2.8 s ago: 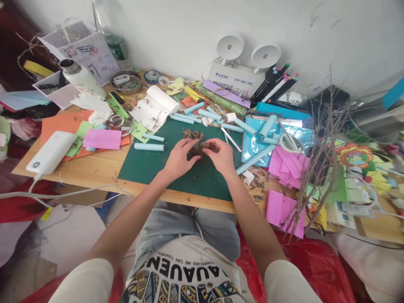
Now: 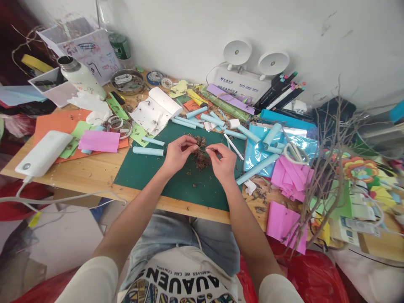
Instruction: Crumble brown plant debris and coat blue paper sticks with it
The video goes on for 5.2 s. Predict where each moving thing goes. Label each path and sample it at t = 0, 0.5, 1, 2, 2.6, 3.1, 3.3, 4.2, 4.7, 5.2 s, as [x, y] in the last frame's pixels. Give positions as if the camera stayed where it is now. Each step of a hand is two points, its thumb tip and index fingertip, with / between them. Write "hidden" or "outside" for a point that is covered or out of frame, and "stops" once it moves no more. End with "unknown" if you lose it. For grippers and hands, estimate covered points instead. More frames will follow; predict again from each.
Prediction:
left hand: [200, 148]/[198, 146] [193, 145]/[195, 147] [199, 149]/[198, 143] [195, 148]/[198, 145] [204, 156]/[202, 150] [201, 150]/[200, 150] [199, 148]/[200, 146] [180, 145]/[191, 140] [203, 151]/[202, 149] [202, 150]/[202, 148]
right hand: [207, 150]/[203, 150] [200, 153]/[198, 145] [204, 147]/[200, 143] [206, 152]/[204, 147] [204, 153]/[203, 153] [204, 151]/[201, 148] [207, 149]/[205, 144] [207, 159]/[205, 156] [205, 150]/[205, 147] [206, 152]/[201, 149]

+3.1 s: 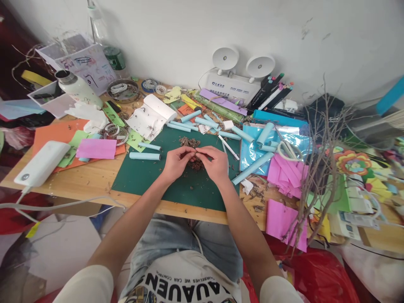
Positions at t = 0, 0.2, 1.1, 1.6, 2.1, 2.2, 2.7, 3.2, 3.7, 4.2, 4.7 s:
left hand: [195, 153]/[195, 152] [193, 150]/[194, 148] [175, 148]/[186, 143] [198, 153]/[197, 151] [197, 152]/[197, 151] [195, 151]/[195, 151] [195, 152]/[196, 150] [195, 152]/[195, 149] [194, 151]/[195, 149] [191, 151]/[191, 155] [200, 154]/[200, 150]
right hand: [198, 153]/[195, 150] [201, 151]/[199, 146] [203, 161]/[200, 158] [199, 152]/[200, 149] [200, 153]/[195, 151] [203, 152]/[199, 150] [199, 153]/[195, 152] [198, 153]/[194, 151] [197, 154]/[194, 149] [201, 156]/[195, 151] [203, 153]/[200, 149]

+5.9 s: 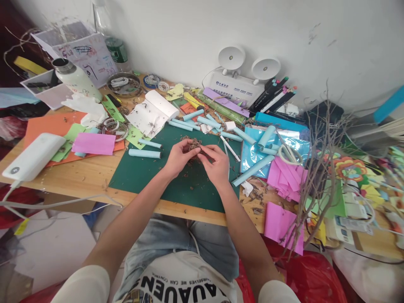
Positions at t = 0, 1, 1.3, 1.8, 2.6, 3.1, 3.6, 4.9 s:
left hand: [201, 150]/[197, 146] [202, 156]/[204, 146] [198, 153]/[198, 148] [195, 154]/[198, 145] [181, 144]/[189, 136] [189, 163]/[192, 147] [186, 157]/[192, 149] [194, 152]/[199, 152]
right hand: [203, 152]/[199, 148] [208, 151]/[204, 149] [205, 152]/[202, 148] [207, 150]/[202, 146] [199, 142]/[188, 137] [205, 151]/[194, 149] [201, 157]/[198, 154] [202, 153]/[202, 151]

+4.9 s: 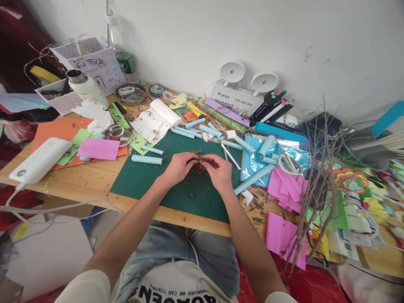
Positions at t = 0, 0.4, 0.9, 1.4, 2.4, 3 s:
brown dried plant debris: [198, 163] [199, 163] [198, 164] [188, 158] [187, 159] hidden
left hand: [196, 160]/[200, 159] [198, 161]/[202, 161] [195, 156]/[198, 158] [185, 158]/[188, 157] [180, 153]/[186, 154] [194, 145]/[208, 145]
right hand: [203, 161]/[203, 158] [203, 163]/[201, 162] [203, 162]/[198, 155] [193, 156]/[192, 156] [193, 156]/[193, 159] [182, 144]/[183, 130]

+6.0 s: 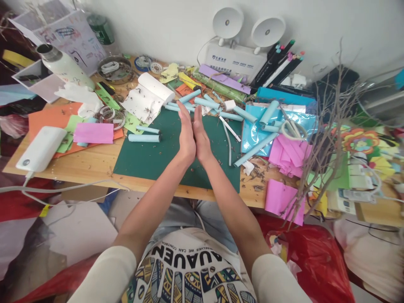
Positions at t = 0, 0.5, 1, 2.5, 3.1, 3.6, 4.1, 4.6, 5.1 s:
brown dried plant debris: [193, 132] [196, 135] hidden [202, 135] [200, 137] stops
left hand: [182, 108]/[181, 97] [189, 119]/[191, 105] [177, 115]/[186, 102] [204, 132]/[206, 123] [198, 126]/[198, 128] [196, 127]/[195, 127] [199, 131]/[201, 121] [196, 130]/[197, 128] [197, 129]/[198, 127]

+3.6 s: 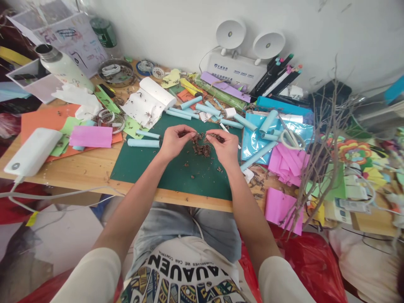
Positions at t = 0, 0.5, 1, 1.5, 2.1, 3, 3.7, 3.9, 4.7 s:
left hand: [198, 134]/[197, 134] [200, 138]/[203, 128] [198, 137]/[198, 135] [199, 136]/[199, 134] [198, 136]/[198, 134] [196, 137]/[198, 137] [187, 154]/[193, 140] [191, 150]/[195, 136] [198, 138]/[198, 135]
right hand: [207, 136]/[204, 132] [204, 138]/[197, 125] [206, 138]/[202, 134] [204, 139]/[203, 131] [208, 135]/[206, 133] [206, 135]/[205, 134] [206, 151]/[203, 147] [205, 148]/[203, 144] [204, 138]/[202, 133]

